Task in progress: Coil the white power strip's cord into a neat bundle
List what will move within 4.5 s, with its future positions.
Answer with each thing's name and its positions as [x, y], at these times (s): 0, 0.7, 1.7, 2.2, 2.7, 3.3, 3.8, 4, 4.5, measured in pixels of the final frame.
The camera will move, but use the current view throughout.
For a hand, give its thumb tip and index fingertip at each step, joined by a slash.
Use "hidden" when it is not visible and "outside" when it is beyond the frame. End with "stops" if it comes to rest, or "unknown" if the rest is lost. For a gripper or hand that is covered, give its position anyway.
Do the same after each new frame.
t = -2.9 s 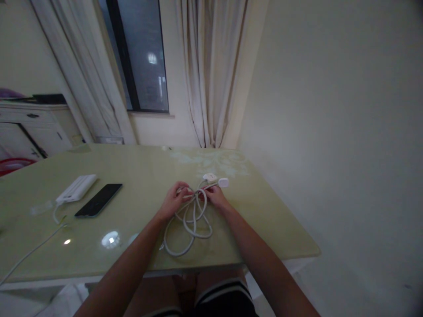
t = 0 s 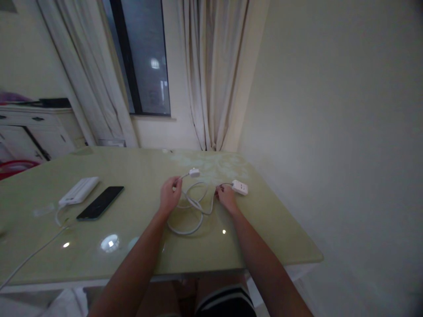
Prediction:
left hand: [181, 180]/[182, 180] [181, 181]/[182, 181] [187, 186]/[189, 182] [180, 186]/[171, 194] [163, 178]/[165, 177] [174, 184]/[177, 174] [155, 178]/[147, 174] [157, 178]/[150, 177] [183, 181]/[182, 178]

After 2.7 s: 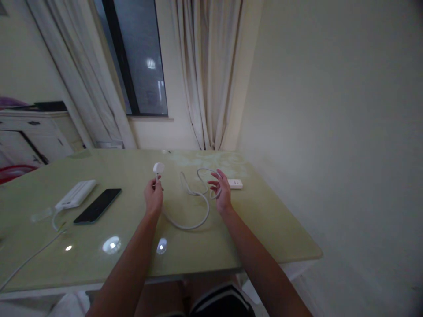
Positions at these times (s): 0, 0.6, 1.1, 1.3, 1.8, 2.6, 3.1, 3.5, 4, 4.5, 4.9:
left hand: [161, 179]/[163, 178] [172, 184]/[175, 174] [153, 179]/[145, 175] [154, 179]/[147, 178] [181, 181]/[180, 178] [190, 188]/[186, 181] [175, 191]/[169, 188] [181, 191]/[176, 193] [196, 201]/[186, 209] [179, 184]/[175, 184] [176, 184]/[173, 179]
right hand: [219, 176]/[217, 170] [212, 179]/[210, 174] [233, 178]/[233, 177] [230, 176]/[226, 176] [204, 184]/[200, 180] [199, 199]/[190, 195] [220, 184]/[221, 170] [207, 184]/[212, 176] [197, 188]/[195, 188] [208, 180]/[207, 181] [203, 186]/[198, 189]

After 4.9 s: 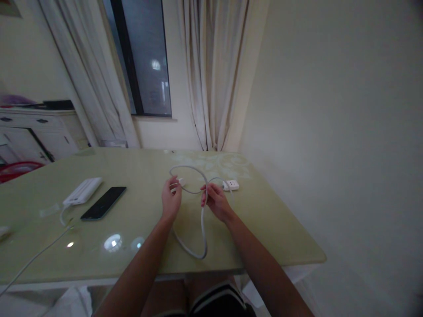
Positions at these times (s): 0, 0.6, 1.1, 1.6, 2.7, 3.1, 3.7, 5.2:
white power strip with cord and plug: [231, 186] [231, 185] [230, 181] [223, 179] [232, 186] [234, 184] [230, 188] [249, 153]
left hand: [180, 184]/[177, 179] [186, 197]/[182, 190] [181, 197]/[185, 195] [164, 185]/[165, 184] [170, 193]/[160, 187] [169, 195]/[162, 188] [168, 198]/[160, 190] [180, 196]/[173, 189]
right hand: [207, 187]/[202, 190] [194, 198]/[191, 198] [227, 182]/[225, 184] [245, 151]/[249, 158] [240, 193]/[232, 183] [233, 189]/[229, 184] [230, 194]/[225, 189] [235, 140]/[240, 146]

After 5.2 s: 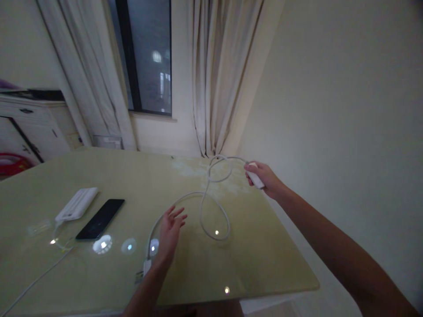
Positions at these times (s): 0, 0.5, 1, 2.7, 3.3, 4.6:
white power strip with cord and plug: [255, 178] [267, 195] [290, 197] [321, 129] [271, 236] [208, 225]
left hand: [181, 214]/[174, 204] [208, 182]/[210, 182] [227, 196]/[221, 201] [108, 184]/[108, 178] [142, 229]/[140, 218] [185, 245]/[186, 249]
right hand: [243, 166]/[247, 170] [254, 200]/[257, 193] [277, 200]/[285, 192] unknown

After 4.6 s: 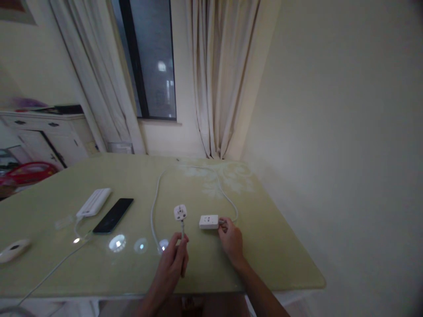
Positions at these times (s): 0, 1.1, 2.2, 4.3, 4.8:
left hand: [186, 239]/[188, 243] [188, 219]/[192, 229] [190, 196]/[193, 196] [174, 256]/[181, 225] [172, 253]/[183, 234]
right hand: [220, 226]/[218, 220] [197, 209]/[195, 208] [206, 234]/[197, 244] [216, 230]/[214, 236] [205, 231]/[197, 245]

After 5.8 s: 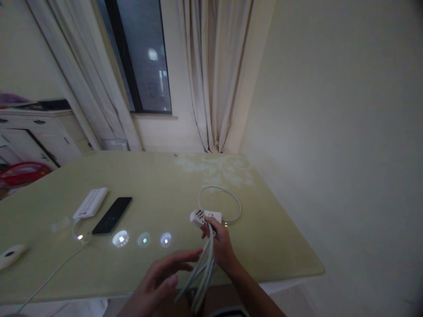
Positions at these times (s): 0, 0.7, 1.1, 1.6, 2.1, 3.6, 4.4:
white power strip with cord and plug: [213, 217] [215, 222] [224, 225] [230, 240] [219, 247] [210, 224] [229, 216]
left hand: [178, 271]/[190, 254] [208, 219]/[211, 218] [217, 226]/[222, 224] [209, 225]/[205, 232] [189, 206]/[189, 204] [219, 178]/[211, 164] [230, 227]/[228, 207]
right hand: [203, 225]/[199, 226] [229, 204]/[223, 216] [242, 178]/[235, 192] [261, 157]/[264, 149] [226, 192]/[228, 194] [218, 192]/[218, 194] [229, 184]/[220, 184]

